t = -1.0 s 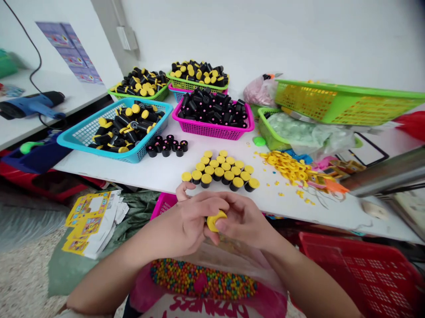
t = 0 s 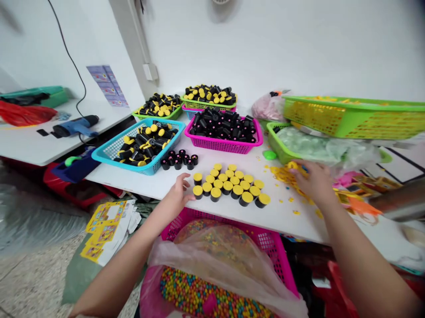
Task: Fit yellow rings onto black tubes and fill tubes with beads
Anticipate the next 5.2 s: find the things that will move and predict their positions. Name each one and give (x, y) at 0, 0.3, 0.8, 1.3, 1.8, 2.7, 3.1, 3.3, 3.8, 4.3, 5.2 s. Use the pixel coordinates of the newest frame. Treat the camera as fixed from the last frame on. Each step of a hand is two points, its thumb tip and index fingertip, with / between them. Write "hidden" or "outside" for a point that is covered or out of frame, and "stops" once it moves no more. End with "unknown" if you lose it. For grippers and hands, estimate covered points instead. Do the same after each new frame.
black tube: hidden (168, 163) (197, 180) (220, 213) (220, 216) (222, 232) (223, 231) (221, 226) (199, 206) (197, 193) (198, 194)
yellow ring with cap: (292, 165) (300, 164) (258, 184) (220, 209) (220, 213) (223, 222) (222, 218) (221, 225) (200, 202) (198, 188) (199, 189)
yellow ring with cap: hidden hidden hidden hidden hidden hidden hidden hidden hidden (285, 172) (269, 185)
left hand: (191, 194)/(189, 176) (176, 167)/(175, 159) (199, 185)/(195, 179) (219, 216)/(218, 211) (217, 213)/(213, 212) (218, 208)/(214, 205) unknown
right hand: (291, 168)/(293, 162) (305, 163)/(297, 162) (264, 184)/(265, 179) (229, 208)/(232, 207) (225, 223)/(224, 213) (227, 234)/(223, 214) (227, 240)/(224, 220) (229, 242)/(221, 203) (242, 201)/(241, 179) (285, 177)/(284, 178) (274, 182)/(265, 175)

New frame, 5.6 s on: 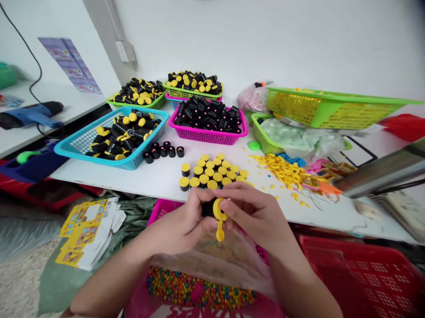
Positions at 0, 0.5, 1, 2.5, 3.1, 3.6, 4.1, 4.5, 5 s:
black tube: (209, 208) (208, 209) (205, 213) (209, 220) (185, 186) stops
yellow ring with cap: (220, 209) (208, 210) (201, 205) (217, 221) (185, 181) stops
black tube: hidden hidden hidden hidden (182, 150) (181, 149) (208, 197) (201, 203) (203, 209)
yellow ring with cap: hidden hidden hidden hidden (255, 156) (251, 164) (215, 186) (207, 198) (204, 194)
left hand: (213, 221)/(216, 203) (204, 201)/(211, 205) (200, 190)/(211, 200) (212, 239)/(218, 212) (186, 190)/(179, 172) (185, 150)/(181, 145) (213, 201)/(214, 163) (206, 211)/(197, 176) (197, 196)/(198, 187)
right hand: (222, 204)/(215, 190) (214, 203)/(213, 204) (205, 230)/(202, 199) (215, 234)/(200, 198) (253, 155)/(254, 154) (257, 162)/(256, 161) (232, 189)/(227, 186) (224, 209)/(214, 203) (211, 211)/(204, 196)

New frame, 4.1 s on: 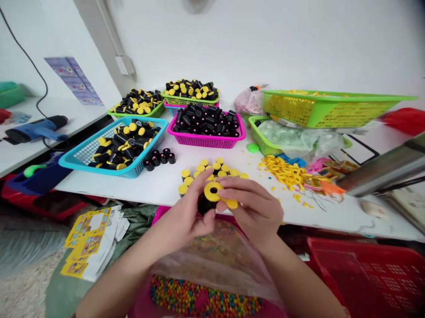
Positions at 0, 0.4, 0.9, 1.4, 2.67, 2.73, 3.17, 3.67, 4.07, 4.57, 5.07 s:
black tube: (206, 203) (196, 209) (198, 215) (198, 220) (202, 220) (203, 218) (203, 223) (173, 202) (183, 194) stops
yellow ring with cap: (213, 192) (195, 203) (193, 199) (194, 206) (200, 212) (201, 208) (206, 221) (172, 196) (182, 189) stops
black tube: hidden hidden hidden hidden hidden hidden hidden hidden (170, 158) (171, 157) (202, 200)
yellow ring with cap: hidden hidden hidden hidden hidden hidden hidden hidden (269, 163) (280, 155) (212, 191)
left hand: (210, 207)/(209, 169) (203, 218)/(192, 184) (195, 203)/(196, 194) (194, 205)/(193, 198) (202, 199)/(198, 197) (202, 201)/(200, 198) (205, 221)/(213, 219) (175, 201)/(160, 180) (188, 189)/(179, 167) (174, 160)/(169, 155) (222, 204)/(209, 192)
right hand: (229, 194)/(221, 193) (222, 215)/(210, 211) (210, 218)/(201, 203) (212, 221)/(202, 210) (209, 219)/(204, 203) (210, 225)/(205, 205) (207, 225)/(197, 216) (268, 164)/(266, 162) (271, 167)/(267, 163) (283, 155)/(281, 152) (232, 195)/(217, 194)

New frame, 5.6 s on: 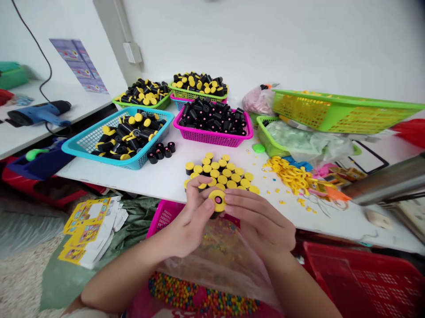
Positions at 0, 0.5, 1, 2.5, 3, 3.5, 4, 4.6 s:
black tube: (215, 207) (215, 223) (226, 228) hidden (186, 189) stops
yellow ring with cap: (217, 200) (214, 212) (226, 227) hidden (186, 183) stops
black tube: hidden hidden hidden hidden (172, 148) (187, 169) (217, 207) (216, 213)
yellow ring with cap: hidden hidden hidden (309, 158) (244, 224) (225, 235) (225, 201) (216, 210)
left hand: (208, 198)/(212, 186) (211, 200)/(210, 188) (217, 220)/(219, 199) unknown
right hand: (235, 214)/(225, 210) (226, 219)/(213, 208) (238, 245)/(230, 215) (309, 157)/(306, 156) (254, 211)/(244, 213) (231, 221)/(222, 225) (232, 190)/(225, 192) (221, 204)/(226, 211)

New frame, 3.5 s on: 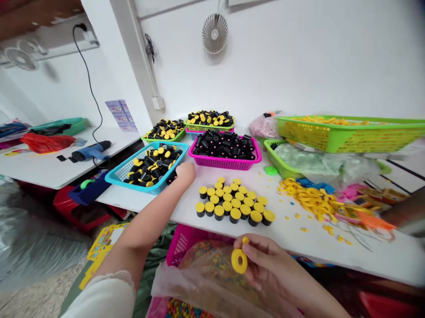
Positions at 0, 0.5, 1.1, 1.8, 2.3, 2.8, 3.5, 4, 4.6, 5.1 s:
black tube: (201, 191) (230, 229) (228, 234) (227, 246) (228, 245) (201, 218) (204, 209) stops
yellow ring with cap: (239, 260) (236, 223) (228, 232) (226, 234) (235, 247) (200, 212) (204, 204) stops
black tube: hidden hidden hidden hidden hidden hidden (182, 179) (197, 192) (230, 221) (231, 229)
yellow ring with cap: hidden hidden hidden hidden hidden hidden (315, 185) (286, 185) (235, 209) (237, 222)
right hand: (244, 245)/(236, 249) (241, 213)/(236, 215) (233, 227)/(238, 234) (238, 254)/(230, 231) (240, 253)/(226, 227) (273, 191)/(272, 186) (323, 192)/(327, 188) (287, 193)/(291, 184) (252, 222)/(237, 212) (248, 243)/(238, 225)

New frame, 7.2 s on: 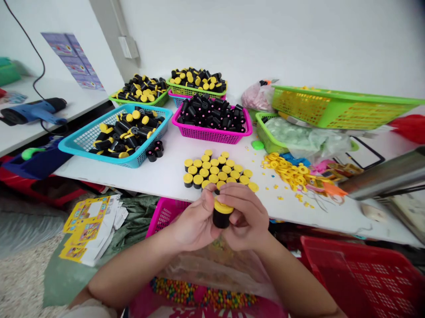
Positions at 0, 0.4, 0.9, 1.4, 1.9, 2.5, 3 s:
black tube: (221, 217) (179, 186) (185, 188) stops
yellow ring with cap: (223, 207) (177, 181) (185, 182) stops
black tube: hidden hidden hidden (150, 156) (197, 192) (209, 204) (213, 215)
yellow ring with cap: hidden hidden hidden (271, 161) (216, 193) (209, 197) (215, 206)
left hand: (214, 190)/(223, 195) (186, 190)/(169, 166) (180, 177)/(173, 162) (156, 161)/(150, 154) (199, 200)/(198, 188) (210, 199)/(210, 190) (212, 192)/(206, 184)
right hand: (221, 216)/(219, 201) (281, 165)/(279, 158) (290, 164)/(289, 164) (275, 168)/(274, 165) (228, 188)/(225, 187) (209, 221)/(211, 200) (222, 215)/(216, 202)

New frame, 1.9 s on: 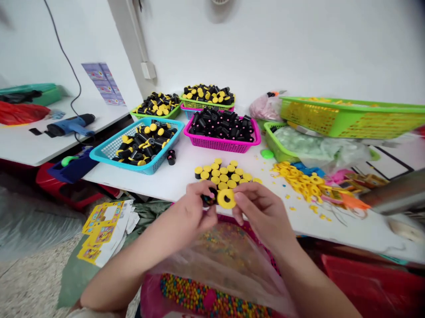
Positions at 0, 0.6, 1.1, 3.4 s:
black tube: (209, 198) (219, 210) (223, 220) (186, 192)
yellow ring with cap: (226, 199) (220, 203) (225, 212) (186, 187)
left hand: (210, 205)/(209, 194) (220, 205)/(221, 196) (223, 198)/(217, 191) (191, 192)/(183, 174)
right hand: (238, 195)/(234, 194) (219, 226)/(222, 205) (232, 220)/(226, 207) (281, 171)/(280, 168)

